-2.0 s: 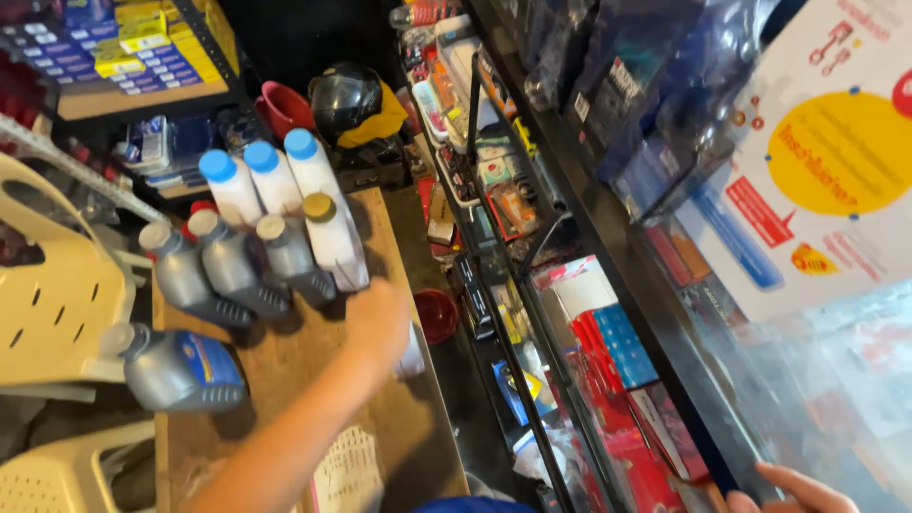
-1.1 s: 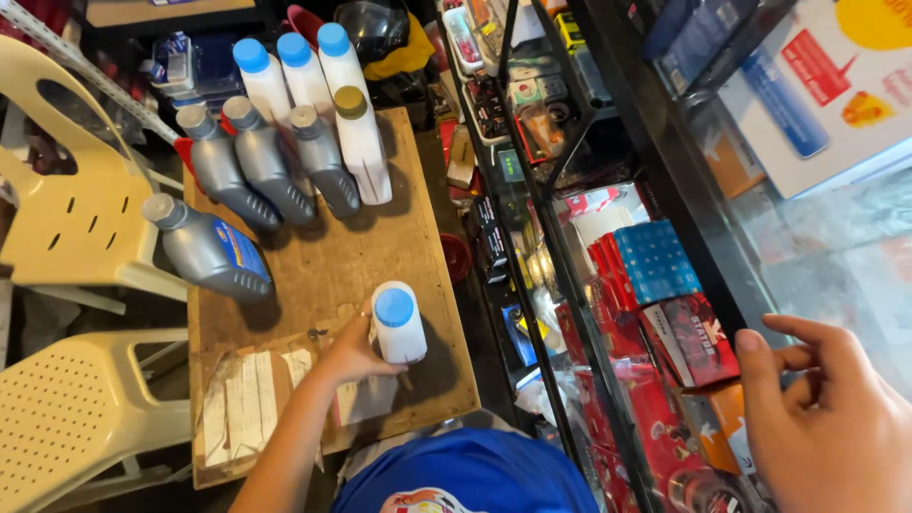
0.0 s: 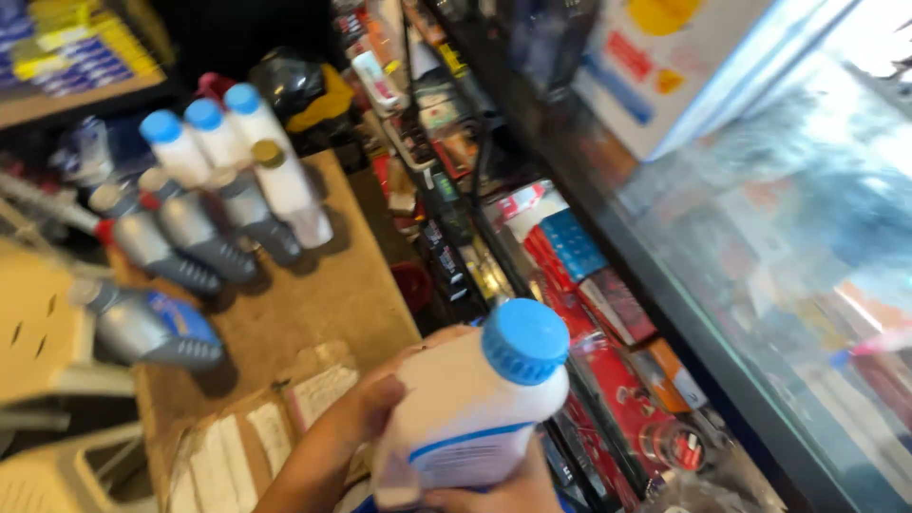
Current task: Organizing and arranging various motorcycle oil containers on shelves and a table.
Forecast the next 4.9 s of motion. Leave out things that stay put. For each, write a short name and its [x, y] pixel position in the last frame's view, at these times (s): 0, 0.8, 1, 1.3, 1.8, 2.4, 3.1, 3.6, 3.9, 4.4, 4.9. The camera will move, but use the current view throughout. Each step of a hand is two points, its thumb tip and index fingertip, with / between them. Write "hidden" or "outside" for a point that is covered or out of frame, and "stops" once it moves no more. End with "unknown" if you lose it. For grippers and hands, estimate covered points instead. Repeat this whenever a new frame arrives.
white Pro Honda scooter oil bottle with blue cap and pinkish tint: [467, 413] [450, 328] [446, 309] [566, 252] outside outside outside outside outside outside outside
right hand: [439, 497]/[470, 389] outside outside [890, 477]/[885, 469] [878, 474]/[890, 470] [840, 466]/[879, 460] [822, 487]/[860, 485] [768, 482]/[804, 474] [725, 480]/[755, 464] [748, 482]/[778, 471] [758, 477]/[791, 470]

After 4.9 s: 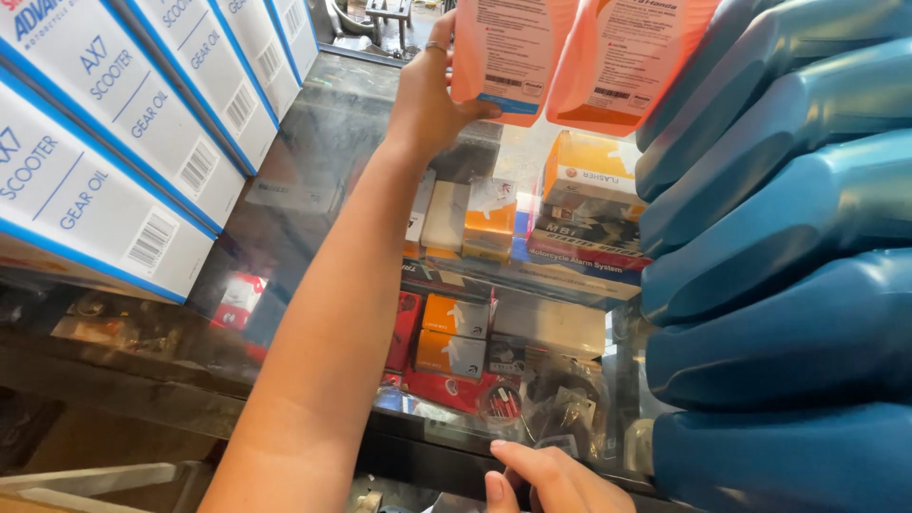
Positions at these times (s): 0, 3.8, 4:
white Pro Honda scooter oil bottle with blue cap and pinkish tint: [510, 54] hidden [531, 59]
right hand: [491, 472]/[502, 444] [505, 445]/[515, 419] [501, 447]/[514, 422]

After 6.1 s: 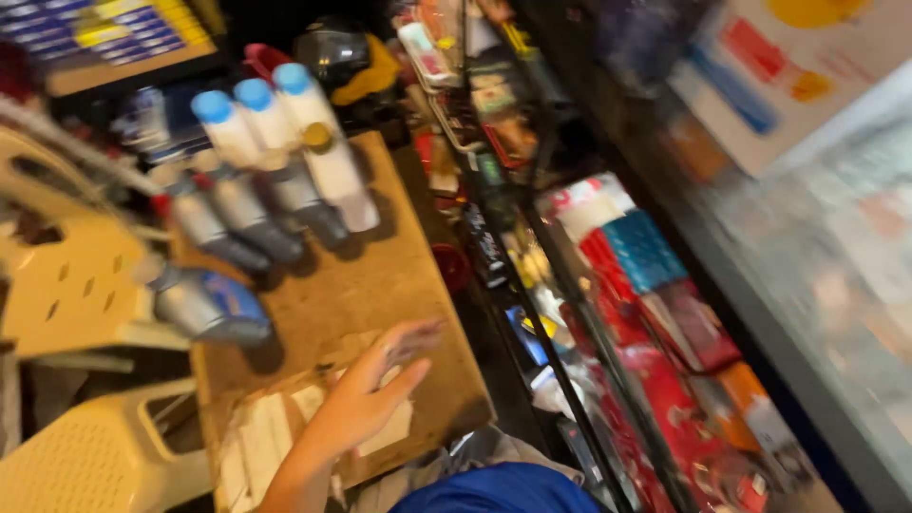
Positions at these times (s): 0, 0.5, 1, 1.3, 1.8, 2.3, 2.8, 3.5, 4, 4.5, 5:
white oil bottle with gold cap: [339, 180] [339, 180] [339, 180] [359, 199] [387, 330] [428, 373] [585, 505] outside outside outside outside
left hand: [430, 372]/[441, 332] [331, 466]/[313, 426] [293, 503]/[295, 481] [307, 487]/[291, 466] [378, 448]/[335, 368] [444, 406]/[424, 347] outside/[550, 388] outside outside outside outside

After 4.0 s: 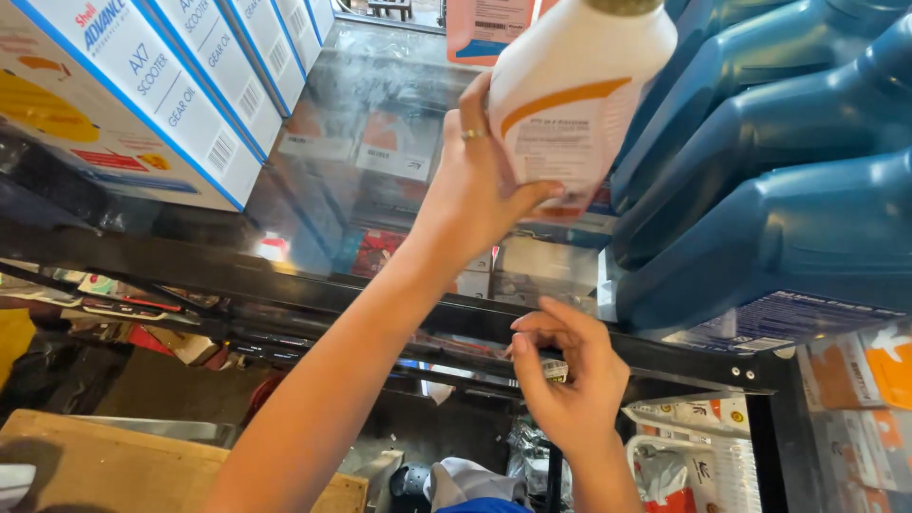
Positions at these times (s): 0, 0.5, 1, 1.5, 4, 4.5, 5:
white oil bottle with gold cap: [573, 100] [593, 59] [608, 28] [608, 31] hidden hidden hidden
left hand: [554, 190]/[485, 73] [578, 110]/[511, 16] [582, 96]/[536, 27] [580, 111]/[524, 43] unknown
right hand: [518, 340]/[545, 299] [523, 337]/[531, 306] [524, 335]/[528, 313] [522, 331]/[521, 312] outside outside/[72, 507] outside/[197, 500]

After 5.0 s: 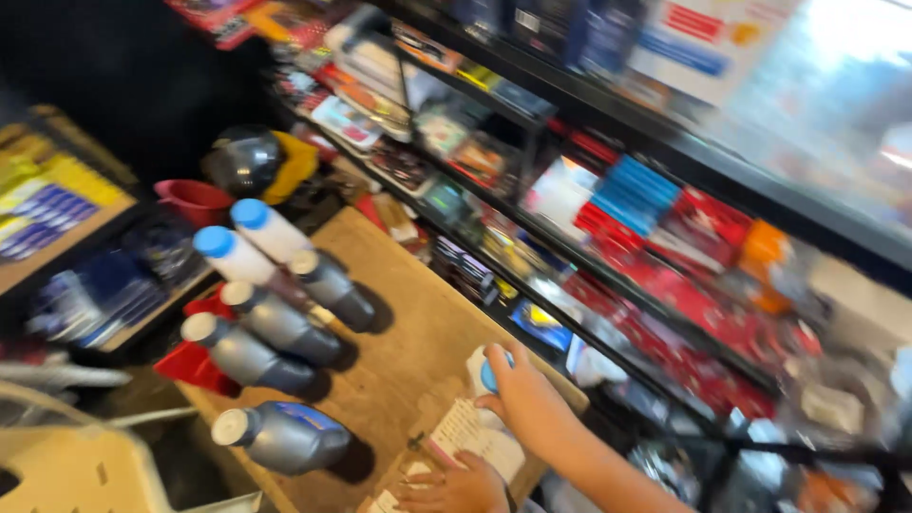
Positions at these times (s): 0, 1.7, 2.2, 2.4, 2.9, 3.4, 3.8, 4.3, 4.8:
white oil bottle with blue cap: [487, 379] [474, 429] [573, 368] [632, 332] [892, 172] outside outside outside outside
left hand: [457, 449]/[403, 478] [522, 442]/[437, 430] unknown
right hand: [481, 401]/[487, 351] [615, 468]/[624, 500] [718, 442]/[710, 438] outside outside outside outside outside outside

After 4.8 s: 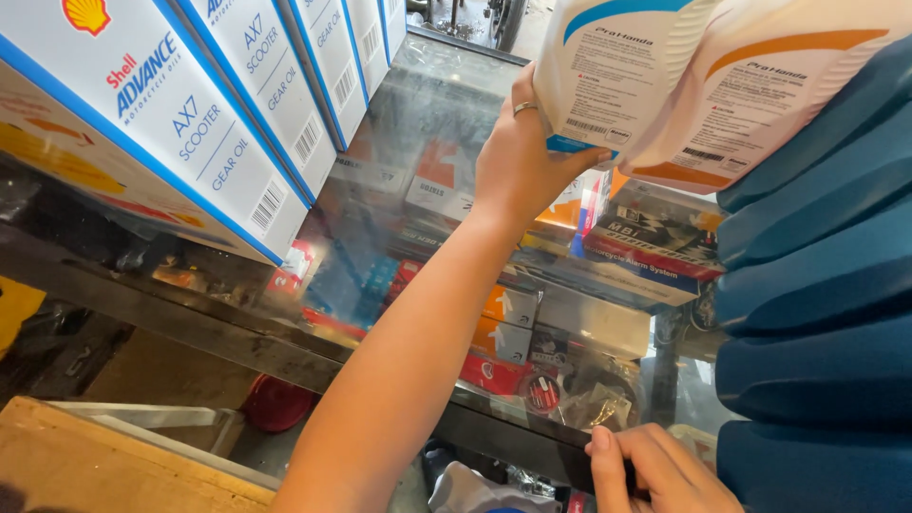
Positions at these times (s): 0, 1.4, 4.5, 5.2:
white oil bottle with blue cap: hidden hidden [35, 431] outside
left hand: [609, 156]/[539, 57] [558, 147]/[517, 56] outside outside
right hand: [596, 424]/[599, 443] [600, 435]/[612, 454] outside outside/[265, 481]

